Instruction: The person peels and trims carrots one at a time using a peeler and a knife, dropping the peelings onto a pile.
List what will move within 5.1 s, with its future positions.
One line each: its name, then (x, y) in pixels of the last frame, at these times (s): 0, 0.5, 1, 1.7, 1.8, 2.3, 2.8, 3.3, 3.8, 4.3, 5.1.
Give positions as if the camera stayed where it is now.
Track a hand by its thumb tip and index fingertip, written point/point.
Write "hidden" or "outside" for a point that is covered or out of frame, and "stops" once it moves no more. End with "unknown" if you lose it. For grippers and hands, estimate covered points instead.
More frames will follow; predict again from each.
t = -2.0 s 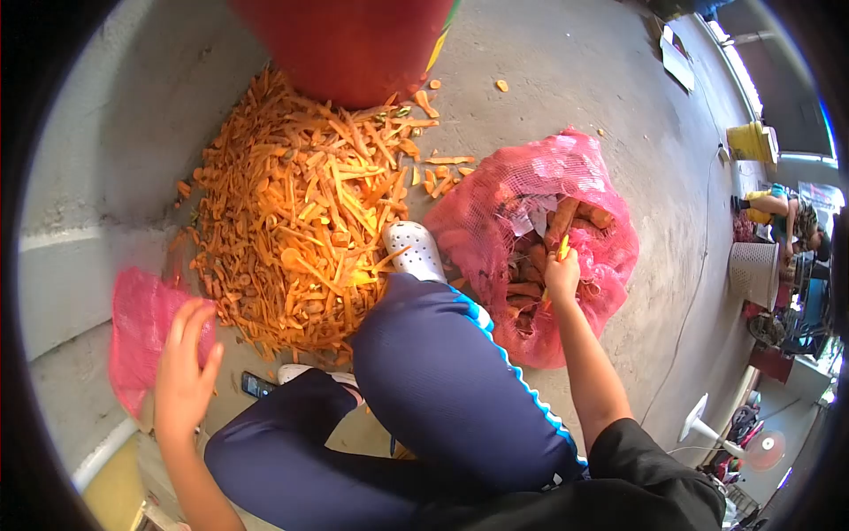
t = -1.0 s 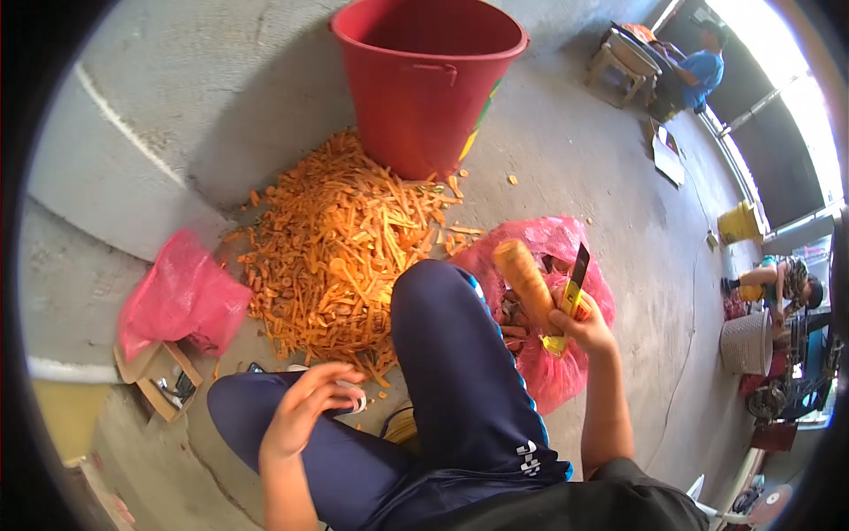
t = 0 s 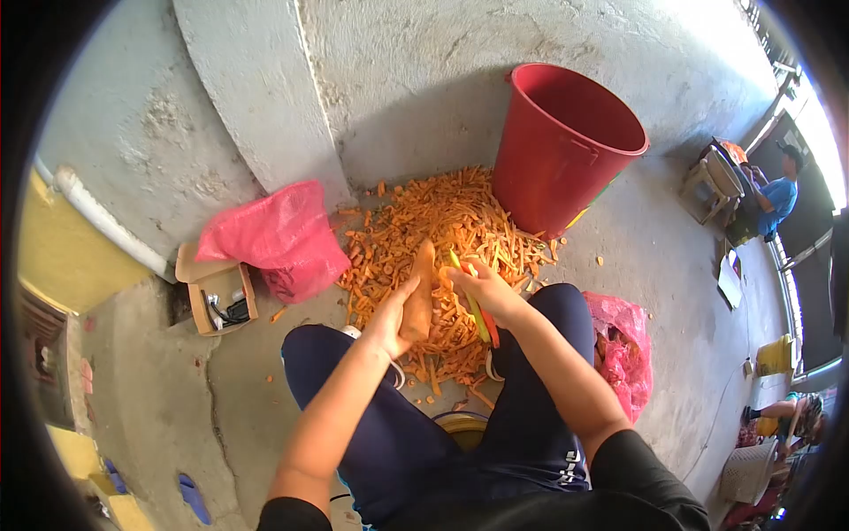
large carrot: (421, 292) (418, 246) (431, 243) (408, 234) (411, 233) (413, 234) (436, 266) (446, 264) (447, 271) (445, 253) (413, 237)
yellow-handled knife: (468, 292) (425, 245) (442, 288) (424, 281) (425, 285) (427, 271) (484, 215) (490, 203) (476, 204) (494, 196) (482, 206)
orange plastic grater-peeler: (488, 323) (442, 267) (484, 285) (485, 262) (478, 257) (452, 310) (458, 239) (462, 226) (452, 228) (469, 223) (458, 216)
left hand: (416, 276)/(434, 284) (428, 241)/(419, 243) (425, 255)/(425, 235) (400, 250)/(403, 229) (402, 250)/(407, 229) (414, 238)/(404, 230) (431, 248)/(446, 252) (436, 247)/(459, 252) (435, 247)/(458, 251) (445, 248)/(460, 254) (438, 248)/(430, 247)
right hand: (448, 271)/(454, 279) (431, 275)/(444, 258) (455, 257)/(455, 252) (478, 223)/(480, 214) (468, 242)/(467, 231) (428, 292)/(438, 289) (464, 225)/(468, 208) (468, 208)/(470, 212) (459, 211)/(459, 211) (477, 201)/(468, 197) (458, 208)/(463, 206)

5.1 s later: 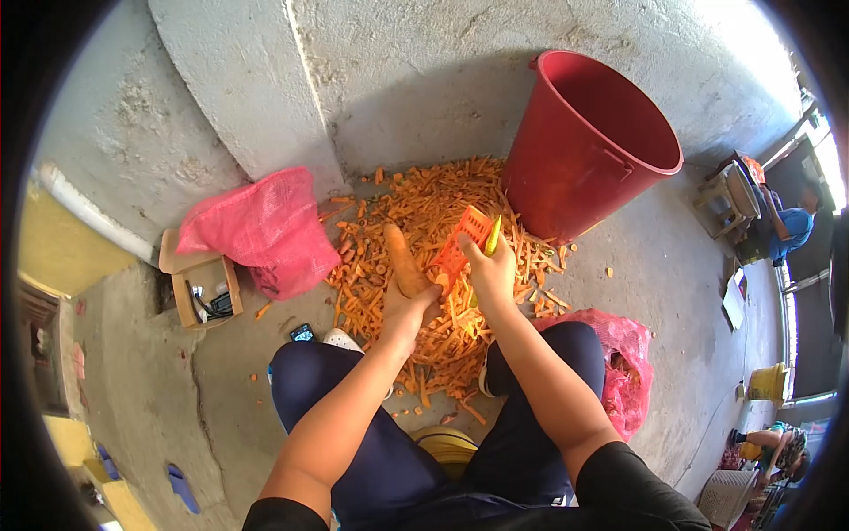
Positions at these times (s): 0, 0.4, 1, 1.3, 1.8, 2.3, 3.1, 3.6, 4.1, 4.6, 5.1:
large carrot: (405, 265) (433, 290) (441, 310) (450, 313) (442, 321) (438, 303) (448, 311) (440, 332) (454, 315) (437, 336) (452, 320)
yellow-handled knife: (494, 235) (507, 231) (491, 235) (561, 212) (475, 259) (516, 243) (550, 216) (479, 269) (559, 213) (479, 275) (556, 211)
orange plastic grater-peeler: (462, 246) (469, 251) (459, 249) (525, 216) (446, 275) (474, 254) (514, 223) (446, 282) (529, 219) (444, 285) (526, 217)
left hand: (435, 282)/(424, 278) (419, 271)/(447, 282) (426, 275)/(458, 289) (439, 289)/(461, 307) (425, 279)/(456, 288) (426, 285)/(454, 294) (435, 289)/(461, 305) (435, 290)/(457, 292) (440, 293)/(464, 311) (428, 289)/(453, 294) (438, 298)/(462, 313)
right hand: (463, 236)/(469, 231) (483, 227)/(476, 239) (473, 229)/(471, 243) (539, 202)/(533, 219) (454, 253)/(461, 260) (488, 234)/(481, 241) (528, 205)/(525, 222) (453, 262)/(461, 276) (543, 202)/(537, 217) (452, 266)/(456, 275) (540, 201)/(534, 213)

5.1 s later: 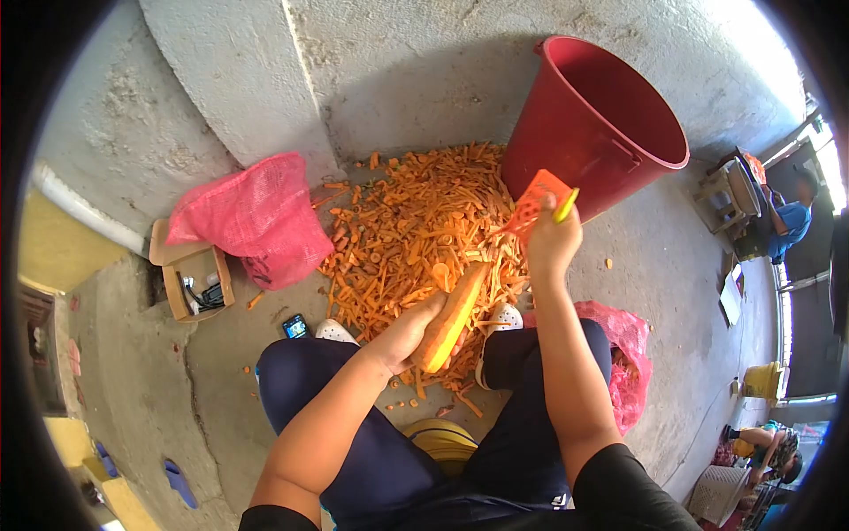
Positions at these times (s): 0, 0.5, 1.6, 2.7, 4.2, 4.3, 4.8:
large carrot: (452, 319) (431, 335) (438, 325) (453, 320) (424, 299) (430, 317) (441, 303)
yellow-handled knife: (565, 204) (478, 271) (524, 246) (578, 199) (486, 259) (477, 257) (567, 206)
orange plastic grater-peeler: (533, 210) (441, 282) (477, 260) (542, 203) (445, 270) (442, 270) (527, 210)
left hand: (437, 295)/(463, 311) (425, 285)/(453, 288) (433, 291)/(459, 303) (441, 298)/(466, 311) (415, 260)/(444, 265) (419, 264)/(447, 268) (431, 278)/(458, 290)
right hand: (549, 193)/(541, 205) (451, 261)/(458, 273) (491, 236)/(491, 254) (560, 191)/(553, 205) (456, 246)/(457, 256) (452, 247)/(458, 259) (545, 192)/(537, 208)

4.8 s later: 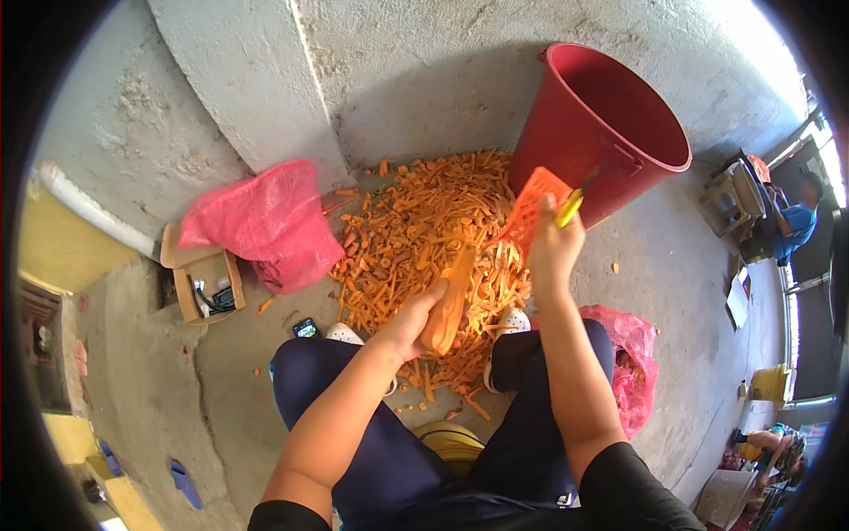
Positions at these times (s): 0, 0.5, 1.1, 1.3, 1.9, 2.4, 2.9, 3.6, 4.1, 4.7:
large carrot: (450, 303) (444, 323) (449, 307) (440, 300) (437, 329) (447, 317) (428, 301) (423, 307) (438, 323) (456, 341)
yellow-handled knife: (569, 208) (483, 260) (578, 210) (540, 225) (476, 265) (570, 207) (504, 237) (477, 277) (478, 280) hidden
orange plastic grater-peeler: (531, 212) (453, 274) (542, 213) (505, 231) (446, 279) (539, 214) (487, 260) (484, 313) (485, 316) hidden
left hand: (440, 278)/(466, 290) (442, 278)/(464, 284) (449, 292)/(463, 299) (451, 287)/(456, 289) (433, 280)/(457, 283) (446, 294)/(465, 304) (427, 275)/(443, 288) (420, 276)/(446, 303) unknown
right hand: (548, 195)/(541, 210) (459, 252)/(473, 267) (562, 195)/(556, 208) (519, 212)/(516, 222) (454, 259)/(461, 267) (555, 197)/(550, 213) (491, 242)/(497, 244) (466, 290)/(483, 288) (466, 293)/(475, 294) (433, 331)/(437, 329)

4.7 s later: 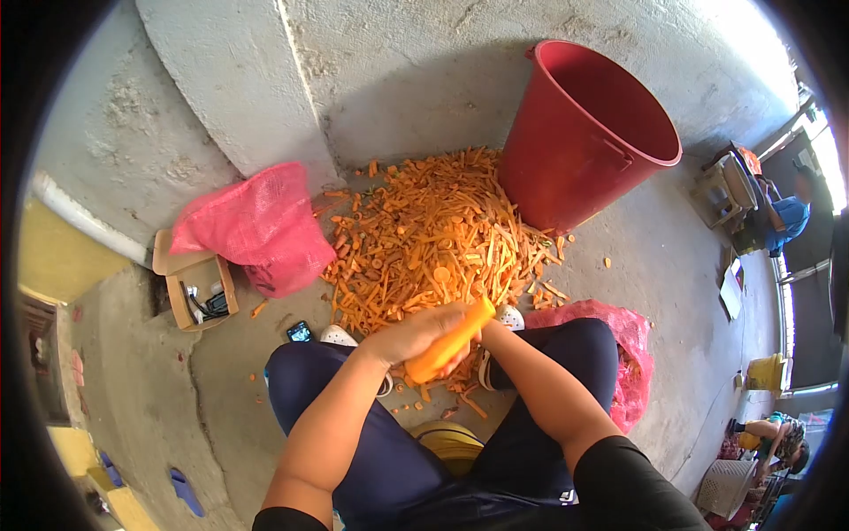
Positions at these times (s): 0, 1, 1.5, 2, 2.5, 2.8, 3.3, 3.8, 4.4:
large carrot: (450, 341) (408, 305) (412, 327) (444, 325) (417, 291) (405, 300) (406, 304) (424, 320) (407, 304)
yellow-handled knife: hidden (465, 278) (457, 303) (464, 283) (469, 266) (456, 296) (451, 301) (448, 302) (460, 292)
orange plastic grater-peeler: hidden (458, 309) (460, 335) (459, 318) (458, 303) (456, 328) (453, 333) (456, 340) (458, 327)
left hand: (460, 310)/(478, 337) (423, 282)/(426, 289) (437, 323)/(432, 327) (457, 341)/(452, 324) (436, 300)/(426, 289) (417, 308)/(409, 293) (418, 314)/(412, 306) (435, 333)/(433, 314) (421, 313)/(413, 308)
right hand: (427, 331)/(430, 329) (454, 290)/(462, 288) (447, 319)/(455, 314) (444, 327)/(445, 321) (453, 282)/(460, 293) (451, 310)/(457, 305) (444, 315)/(453, 313) (443, 313)/(454, 315) (458, 306)/(463, 306)

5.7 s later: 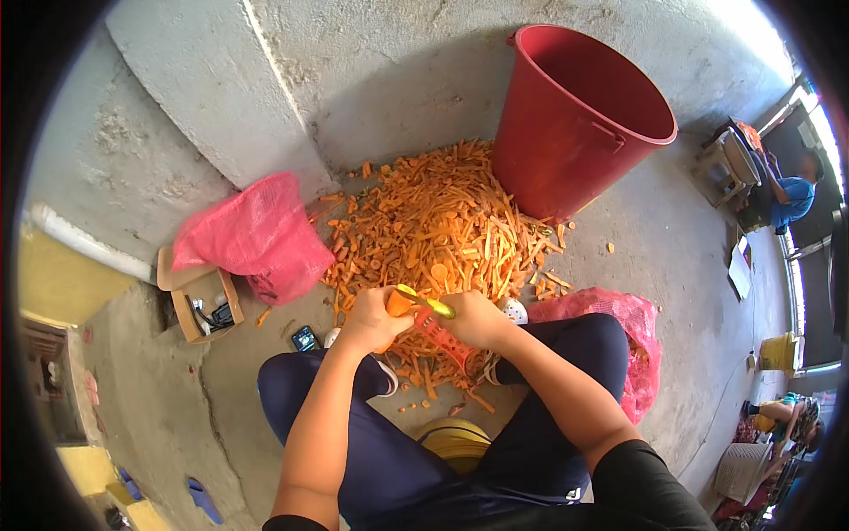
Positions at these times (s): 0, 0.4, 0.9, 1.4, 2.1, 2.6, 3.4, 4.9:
large carrot: (397, 308) (399, 308) (398, 312) (412, 320) (394, 289) (384, 290) (399, 301) (417, 323)
yellow-handled knife: (436, 307) (436, 309) (431, 311) (439, 292) (475, 261) (436, 299) (433, 309) (464, 283)
orange plastic grater-peeler: (444, 339) (443, 340) (438, 341) (440, 336) (448, 295) (434, 328) (433, 341) (456, 333)
left hand: (415, 314)/(410, 302) (419, 316)/(414, 305) (411, 319)/(406, 309) (427, 325)/(421, 318) (399, 303)/(388, 280) (400, 304)/(386, 277) (411, 322)/(402, 306) (436, 336)/(430, 294)
right hand: (441, 317)/(446, 316) (442, 318)/(446, 319) (437, 321)/(437, 316) (434, 309)/(441, 315) (451, 271)/(437, 271) (434, 309)/(442, 309) (439, 322)/(440, 320) (438, 306)/(433, 310)

